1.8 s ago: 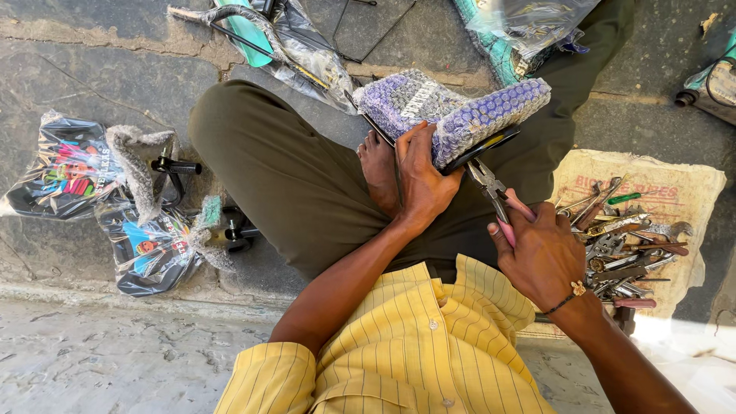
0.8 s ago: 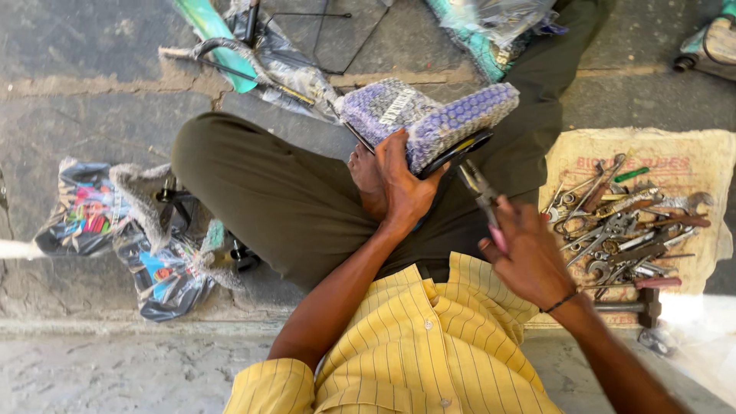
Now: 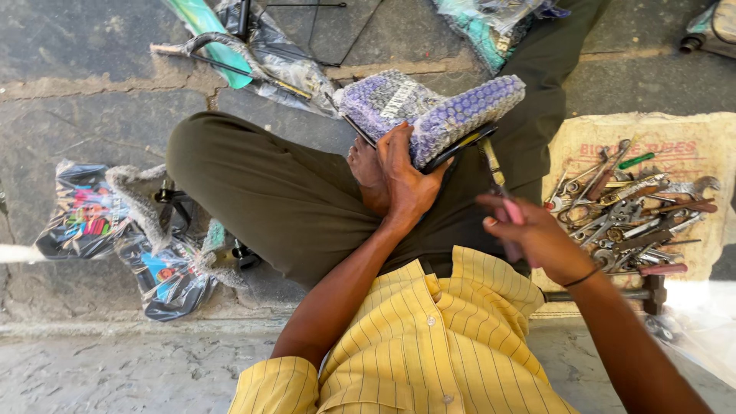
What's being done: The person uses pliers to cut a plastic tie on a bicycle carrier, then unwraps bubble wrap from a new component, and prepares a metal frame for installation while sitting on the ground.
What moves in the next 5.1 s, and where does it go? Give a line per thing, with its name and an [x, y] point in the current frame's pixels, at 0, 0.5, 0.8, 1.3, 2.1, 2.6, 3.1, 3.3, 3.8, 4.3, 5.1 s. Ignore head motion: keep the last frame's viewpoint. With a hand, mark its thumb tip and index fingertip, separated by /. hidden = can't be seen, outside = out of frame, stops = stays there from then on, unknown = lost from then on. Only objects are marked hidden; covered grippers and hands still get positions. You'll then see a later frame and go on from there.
left hand: [449, 159]/[415, 128] [448, 160]/[416, 127] [450, 159]/[418, 128] [450, 157]/[416, 126] [452, 161]/[420, 129] [448, 161]/[419, 130] [449, 161]/[419, 131] [450, 162]/[420, 130] [453, 163]/[423, 131] stops
right hand: [491, 222]/[483, 201] [499, 217]/[500, 191] [491, 218]/[485, 207] [511, 212]/[513, 183] [502, 213]/[509, 183] [497, 229]/[470, 222] [498, 212]/[516, 190] [499, 211]/[516, 192] [522, 221]/[489, 220] [495, 216]/[512, 197] [508, 235]/[488, 242]

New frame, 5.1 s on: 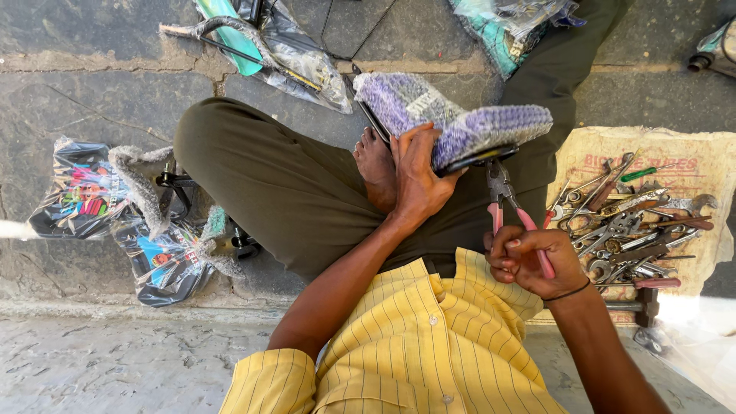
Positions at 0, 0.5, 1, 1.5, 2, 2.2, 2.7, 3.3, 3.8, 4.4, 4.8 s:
purple bubble-wrapped carrier seat with black frame: [446, 122] [444, 121] [447, 120] [451, 123] [166, 46] [42, 12] [127, 117] [158, 126] stops
pink-handled pliers: [504, 200] [514, 190] [518, 191] [507, 209] [534, 187] [543, 183] [561, 177] hidden hidden hidden hidden
green bubble-wrapped carrier seat: [498, 32] [498, 32] [498, 32] [498, 32] [498, 32] [498, 32] [498, 32] outside outside outside [648, 167]
right hand: [515, 240]/[494, 246] [500, 222]/[523, 210] [512, 227]/[526, 209] [520, 254]/[493, 241] [516, 212]/[506, 199] [541, 206]/[543, 203] [560, 179]/[572, 178] [526, 65]/[539, 68] [532, 66]/[536, 67] [537, 76]/[529, 76] [684, 233]/[722, 174]

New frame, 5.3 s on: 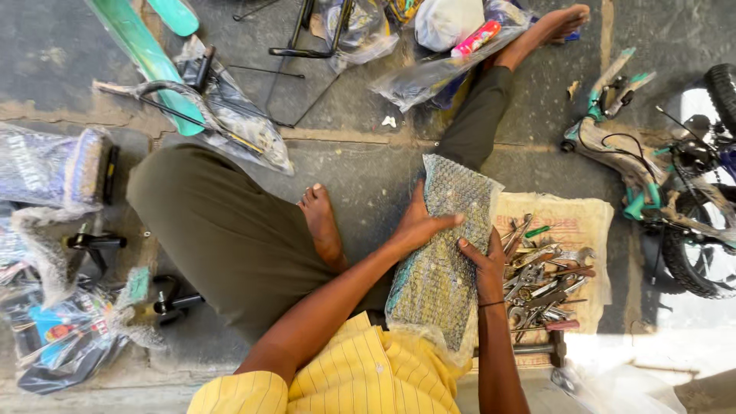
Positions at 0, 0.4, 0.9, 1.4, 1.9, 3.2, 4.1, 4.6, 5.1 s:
left hand: [455, 211]/[424, 178] [450, 198]/[425, 156] [450, 182]/[435, 146] [448, 187]/[441, 150] [455, 190]/[454, 169] [440, 186]/[449, 175] [449, 192]/[451, 168] [441, 194]/[453, 168] [449, 195]/[451, 166]
right hand: [463, 239]/[479, 218] [474, 227]/[506, 208] [461, 186]/[465, 176] [463, 181]/[465, 176] [458, 185]/[464, 179] [456, 178]/[468, 176] [457, 185]/[463, 181] [471, 183]/[465, 177] [471, 187]/[463, 180]

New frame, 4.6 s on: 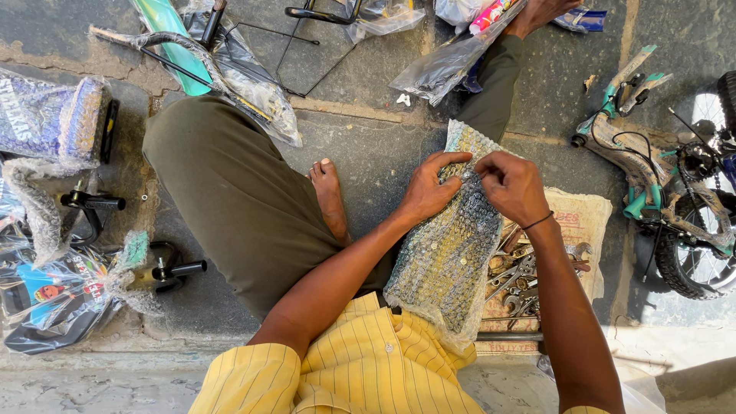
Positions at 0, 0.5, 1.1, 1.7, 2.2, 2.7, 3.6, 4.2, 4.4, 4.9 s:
left hand: [455, 181]/[469, 156] [463, 183]/[467, 154] [454, 177]/[466, 168] [465, 183]/[471, 169] [465, 179]/[453, 179] [481, 180]/[486, 161] [471, 179]/[481, 170] [479, 185]/[471, 174] [472, 179]/[470, 169] [464, 178]/[471, 175]
right hand: [487, 173]/[481, 166] [487, 177]/[479, 169] [470, 172]/[480, 166] [480, 174]/[485, 168] [484, 176]/[484, 169] [488, 175]/[492, 172] [485, 175]/[492, 172] [485, 173]/[489, 170] [484, 176]/[491, 171] [492, 167]/[496, 164]

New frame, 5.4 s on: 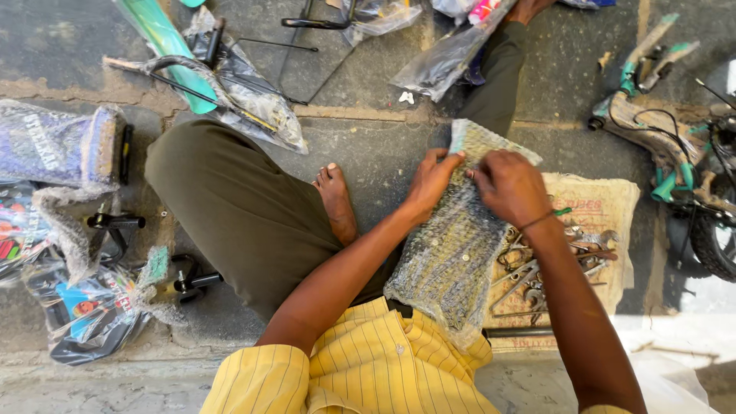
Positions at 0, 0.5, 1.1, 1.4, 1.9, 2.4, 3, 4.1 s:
green bubble-wrapped carrier seat: [454, 233] [456, 237] [464, 234] [464, 235] [465, 235] [469, 237] stops
left hand: [461, 158]/[448, 155] [469, 156]/[447, 162] [480, 174]/[472, 134] [467, 171]/[484, 162] [499, 177]/[473, 167] [493, 191]/[475, 171] [509, 190]/[469, 170] [496, 187]/[475, 168]
right hand: [473, 176]/[485, 174] [482, 179]/[481, 170] [492, 178]/[490, 171] [535, 159]/[537, 152] [507, 189]/[511, 187] [520, 180]/[519, 183] [509, 194]/[514, 189] [512, 194]/[516, 194]

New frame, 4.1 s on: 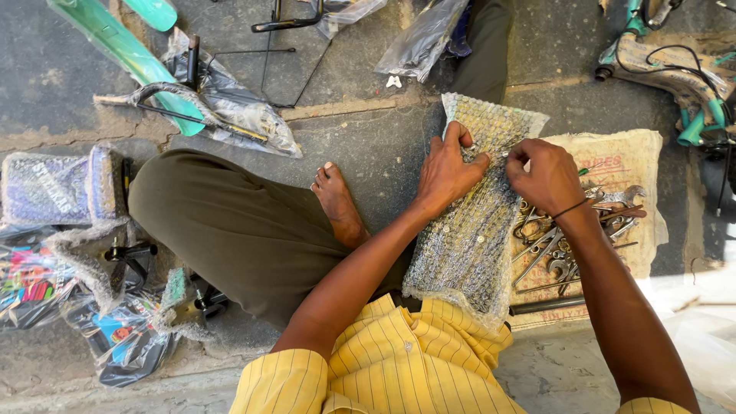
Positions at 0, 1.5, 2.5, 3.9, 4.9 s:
green bubble-wrapped carrier seat: [471, 213] [486, 190] [490, 185] stops
left hand: [490, 155]/[465, 139] [462, 224]/[441, 171] [464, 212]/[466, 194] [462, 214]/[462, 196] [451, 222]/[462, 190]
right hand: [509, 160]/[514, 159] [546, 154]/[540, 154] [475, 216]/[476, 203] [473, 210]/[485, 206] [472, 219]/[480, 206]

